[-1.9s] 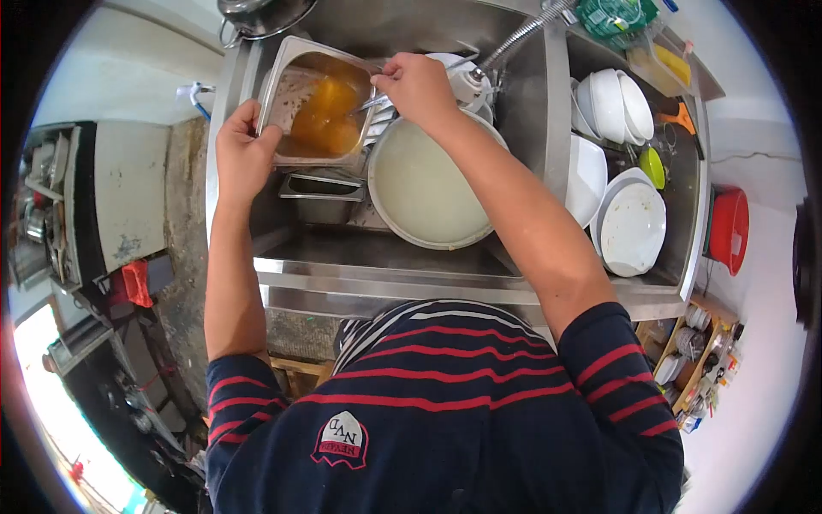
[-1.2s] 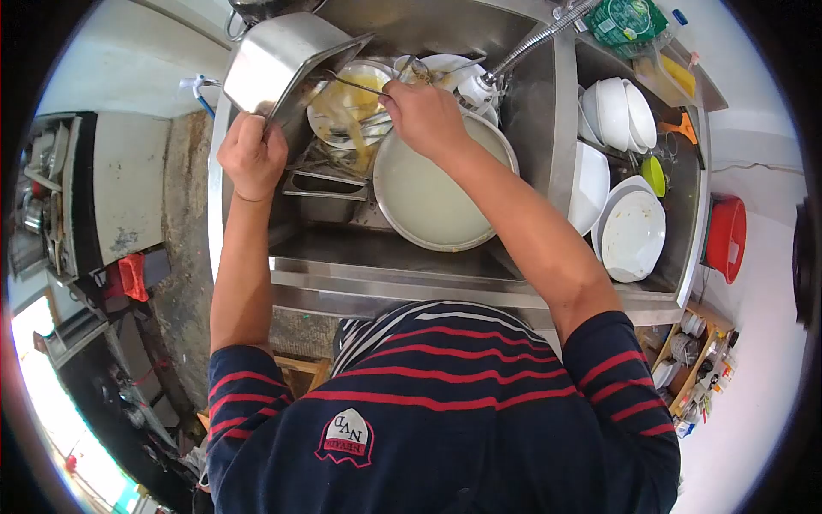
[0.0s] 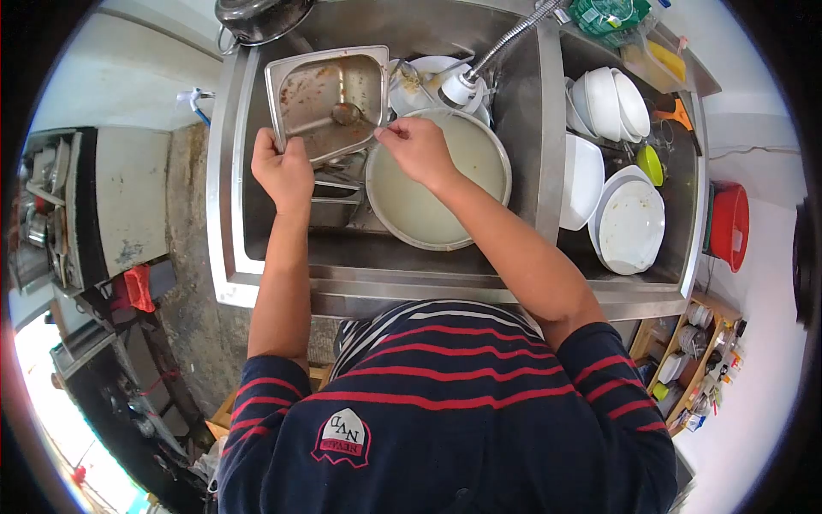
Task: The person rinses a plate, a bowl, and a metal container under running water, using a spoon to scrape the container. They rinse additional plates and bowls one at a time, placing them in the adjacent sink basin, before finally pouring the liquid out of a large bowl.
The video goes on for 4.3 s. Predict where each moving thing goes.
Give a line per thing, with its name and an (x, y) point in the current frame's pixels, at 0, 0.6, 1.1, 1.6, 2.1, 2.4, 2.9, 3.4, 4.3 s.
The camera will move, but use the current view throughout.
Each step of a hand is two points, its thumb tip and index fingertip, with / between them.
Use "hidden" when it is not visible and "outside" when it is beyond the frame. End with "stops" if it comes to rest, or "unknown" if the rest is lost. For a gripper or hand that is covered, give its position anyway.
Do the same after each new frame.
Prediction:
rectangular steel container: (329, 103) (351, 114) (354, 113) (351, 111) (357, 107) (369, 111) (368, 109) (363, 112) (325, 117)
round-bowled metal spoon: (358, 118) (385, 139) (395, 142) (400, 138) (387, 119) (399, 120) (397, 113) (392, 111) (362, 122)
flexible faucet with white spray head: (459, 87) (451, 86) (417, 71) (411, 63) (397, 51) (397, 45) (395, 45) (392, 43) (406, 52)
left hand: (293, 137)/(287, 147) (318, 139)/(311, 149) (320, 136)/(314, 143) (320, 134)/(311, 138) (321, 134)/(313, 132) (332, 137)/(322, 130) (335, 138)/(329, 130) (334, 135)/(332, 128) (309, 139)/(305, 144)
right hand: (378, 130)/(386, 135) (458, 64)/(471, 60) (426, 45)/(431, 52) (423, 37)/(425, 45) (414, 21)/(417, 42) (416, 16)/(416, 37) (415, 17)/(417, 38) (414, 16)/(411, 35) (416, 27)/(423, 39)

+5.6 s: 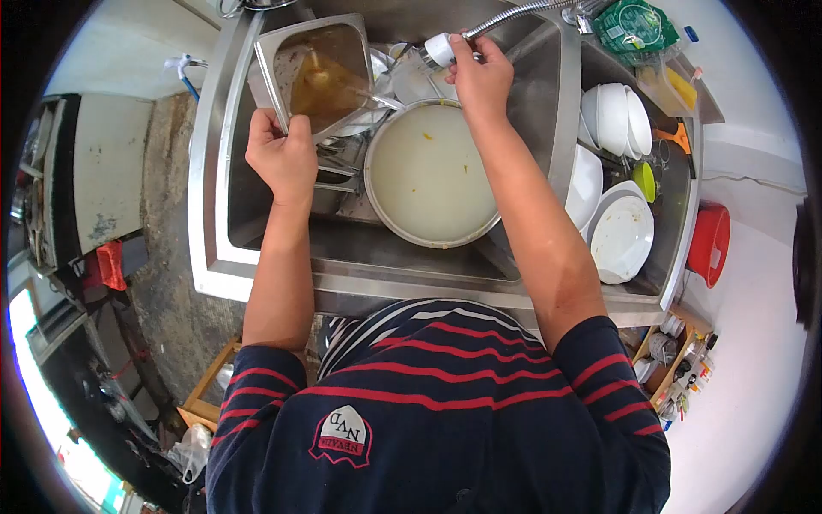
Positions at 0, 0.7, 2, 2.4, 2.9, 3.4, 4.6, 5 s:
rectangular steel container: (315, 77) (330, 77) (313, 69) (304, 76) (299, 75) (309, 74) (333, 83) (354, 88)
round-bowled metal spoon: (365, 94) (372, 101) (359, 93) (404, 97) (427, 97) (427, 95) (437, 80) (437, 80)
flexible faucet with white spray head: (439, 50) (448, 53) (448, 53) (448, 53) (448, 53) (448, 53) (448, 53) (426, 25)
left hand: (298, 113)/(290, 125) (309, 110)/(303, 118) (285, 118)/(284, 128) (277, 113)/(274, 120) (272, 115)/(268, 122) (282, 111)/(274, 118) (301, 111)/(290, 112) (320, 109)/(314, 106)
right hand: (455, 35)/(457, 36) (395, 112)/(397, 125) (403, 121)/(406, 125) (440, 121)/(433, 131) (455, 117)/(447, 130) (453, 116)/(449, 127) (485, 39)/(509, 36) (458, 1)/(455, 19)

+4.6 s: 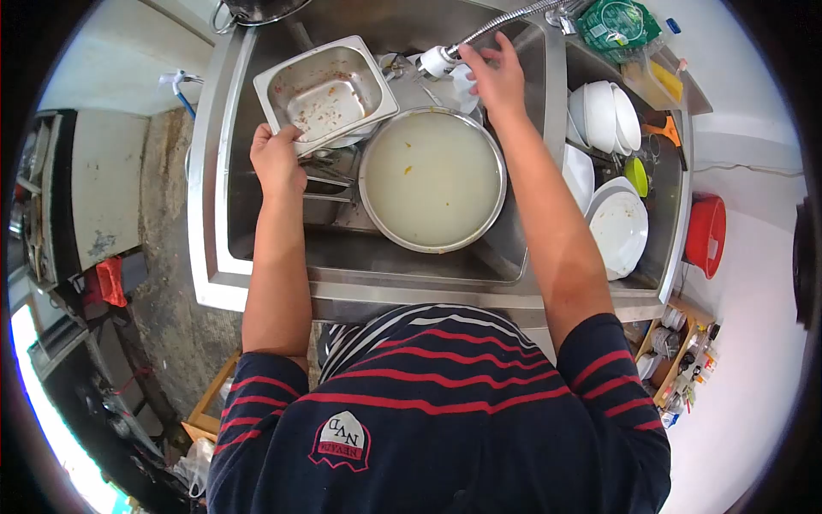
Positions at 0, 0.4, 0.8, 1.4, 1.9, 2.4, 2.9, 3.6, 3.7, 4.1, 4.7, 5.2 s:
rectangular steel container: (325, 95) (345, 100) (363, 99) (367, 102) (346, 97) (310, 100) (308, 93) (315, 83) (314, 83) (328, 87) (338, 85) (339, 97)
flexible faucet with white spray head: (435, 62) (412, 35) (407, 33) (411, 38) (418, 40) (416, 38) (416, 41) (421, 53) (419, 49) (416, 39) (411, 37) (412, 32)
left hand: (295, 123)/(284, 125) (313, 121)/(308, 119) (323, 121)/(322, 117) (325, 119)/(325, 117) (317, 118)/(311, 116) (305, 118)/(299, 127) (305, 118)/(296, 128) (299, 117)/(292, 120) (300, 117)/(293, 119) (303, 118)/(295, 115) (311, 119)/(298, 120) (311, 122)/(301, 121)
right hand: (470, 46)/(493, 41) (442, 10)/(440, 28) (442, 6)/(439, 22) (443, 11)/(439, 25) (447, 16)/(445, 32) (444, 15)/(439, 28) (443, 18)/(438, 28) (449, 24)/(445, 35) (448, 22)/(444, 32) (452, 14)/(452, 36) (446, 10)/(446, 29) (449, 7)/(446, 27)

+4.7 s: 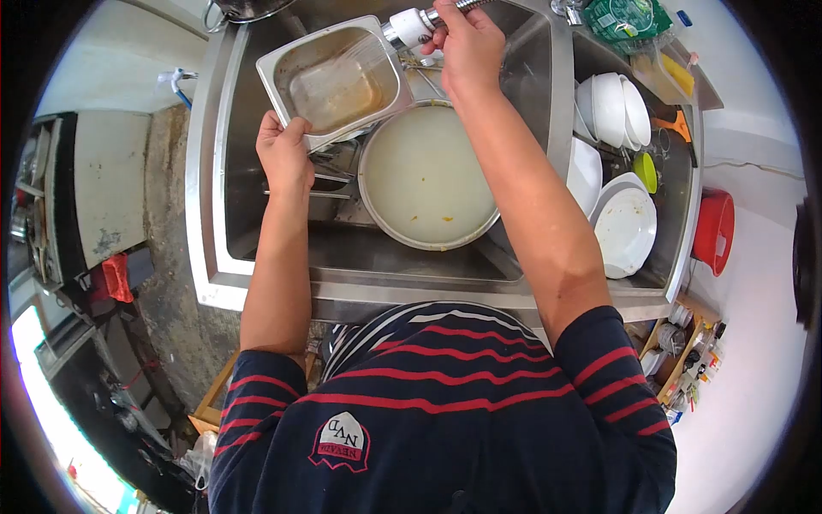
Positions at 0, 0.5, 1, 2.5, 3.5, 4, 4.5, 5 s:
rectangular steel container: (333, 81) (335, 93) (351, 97) (321, 97) (263, 79) (264, 80) (408, 129) (661, 165)
flexible faucet with white spray head: (406, 28) (408, 24) (407, 20) (411, 25) (429, 54) (428, 57) (436, 56) (436, 56)
left hand: (305, 117)/(292, 118) (306, 120)/(295, 119) (313, 120)/(306, 119) (298, 117)/(284, 123) (251, 135)/(252, 145) (244, 159)/(250, 176) (361, 187)/(349, 210) (491, 207)/(494, 177)
right hand: outside/(443, 20) outside/(442, 17) outside/(442, 10) outside/(439, 19) (450, 24)/(450, 27) (432, 48)/(421, 52) (485, 165)/(473, 159) (651, 210)/(646, 217)

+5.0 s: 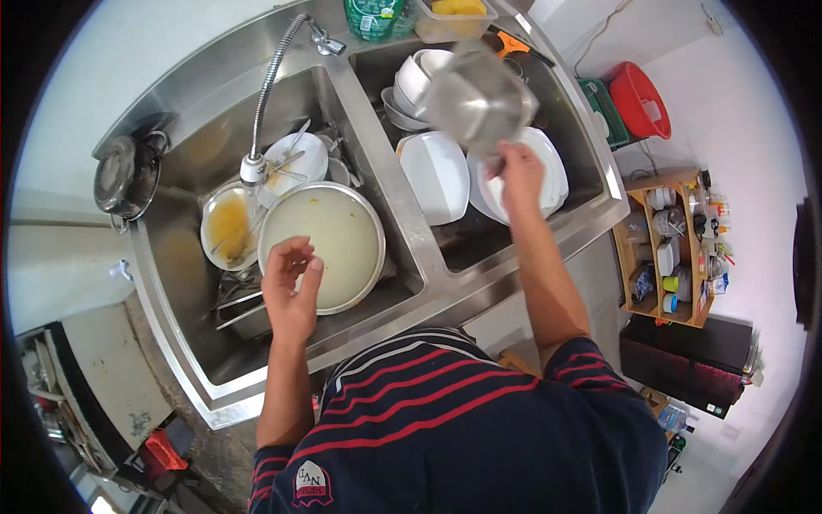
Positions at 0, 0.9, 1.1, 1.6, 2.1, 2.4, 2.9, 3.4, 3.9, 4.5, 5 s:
rectangular steel container: (478, 98) (523, 80) stops
round white plate: (232, 225) (232, 225) (232, 225) (232, 225) (238, 226) (235, 228) (228, 226) (198, 240) (247, 206) (293, 187) (266, 173)
left hand: (317, 259)/(304, 237) (200, 313)/(197, 311) (205, 310)/(200, 307) (211, 250)/(204, 246) (208, 223)/(199, 220) (212, 220)/(204, 222) (198, 225)/(198, 217) (181, 254)/(172, 242) (215, 225)/(217, 220) (245, 190)/(262, 189) (224, 190)/(234, 186)
right hand: (502, 141)/(502, 151) (552, 113)/(549, 118) (532, 134)/(535, 130) (415, 241)/(414, 223) (416, 235)/(415, 218) stops

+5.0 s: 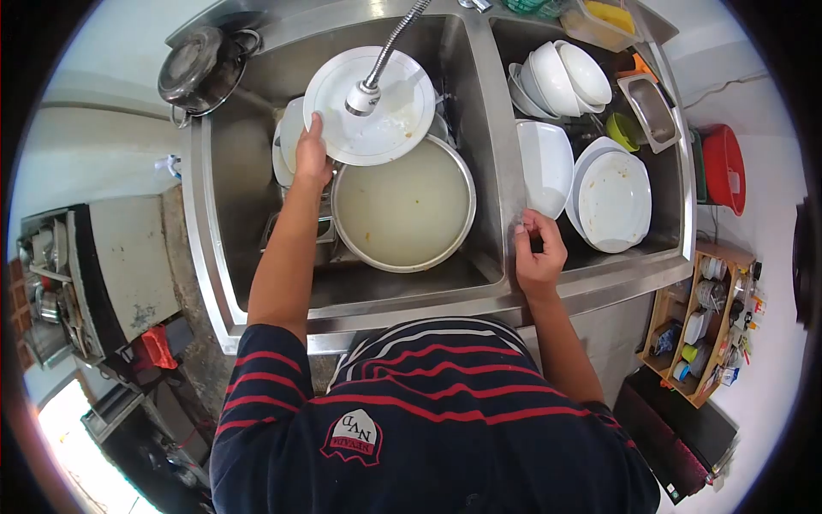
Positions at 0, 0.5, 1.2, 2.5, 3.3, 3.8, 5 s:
round white plate: (369, 105) (326, 120) (307, 109) (376, 126) (488, 183) (633, 202) (617, 209)
left hand: (316, 109)/(327, 108) (280, 136)/(287, 126) (283, 138)/(282, 129) (320, 121)/(339, 123) (322, 213)/(355, 203) (260, 193)/(277, 184) (300, 154)/(295, 164)
right hand: (524, 225)/(528, 210) (518, 226)/(523, 210) (352, 111)/(349, 113) (410, 128)/(402, 129) (548, 209)/(539, 203) (657, 225)/(654, 220) (638, 216)/(648, 217)

